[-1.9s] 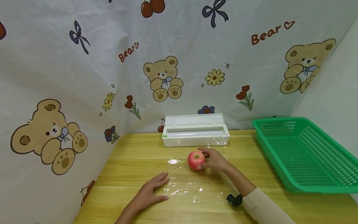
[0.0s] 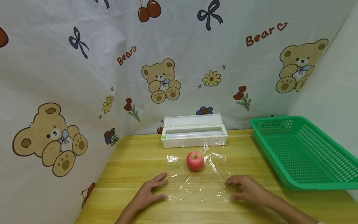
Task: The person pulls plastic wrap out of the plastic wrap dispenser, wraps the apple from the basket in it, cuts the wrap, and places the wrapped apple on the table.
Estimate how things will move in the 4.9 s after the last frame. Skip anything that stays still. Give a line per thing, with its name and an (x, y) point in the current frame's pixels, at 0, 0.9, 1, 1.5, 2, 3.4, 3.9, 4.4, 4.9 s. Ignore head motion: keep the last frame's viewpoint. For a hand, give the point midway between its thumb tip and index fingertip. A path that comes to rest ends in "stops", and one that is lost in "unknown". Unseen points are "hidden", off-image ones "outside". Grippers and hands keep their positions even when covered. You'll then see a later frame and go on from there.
clear plastic wrap sheet: (198, 175) (197, 175) (197, 175) (198, 175) (197, 173) (197, 165) (196, 160) (196, 158) (196, 157)
left hand: (169, 190) (169, 189) (169, 190) (169, 196) (169, 194) (169, 175) (167, 164) (168, 158) (168, 155)
right hand: (229, 193) (229, 197) (229, 197) (230, 197) (230, 196) (229, 173) (226, 163) (225, 156) (225, 154)

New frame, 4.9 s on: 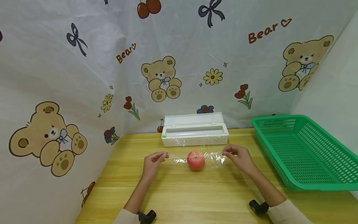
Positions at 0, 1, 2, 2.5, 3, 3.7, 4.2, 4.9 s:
left hand: (168, 155) (170, 153) (171, 156) (169, 154) (166, 147) (184, 152) (193, 157) (194, 159)
right hand: (226, 154) (225, 153) (224, 159) (226, 154) (225, 147) (214, 150) (206, 156) (200, 159)

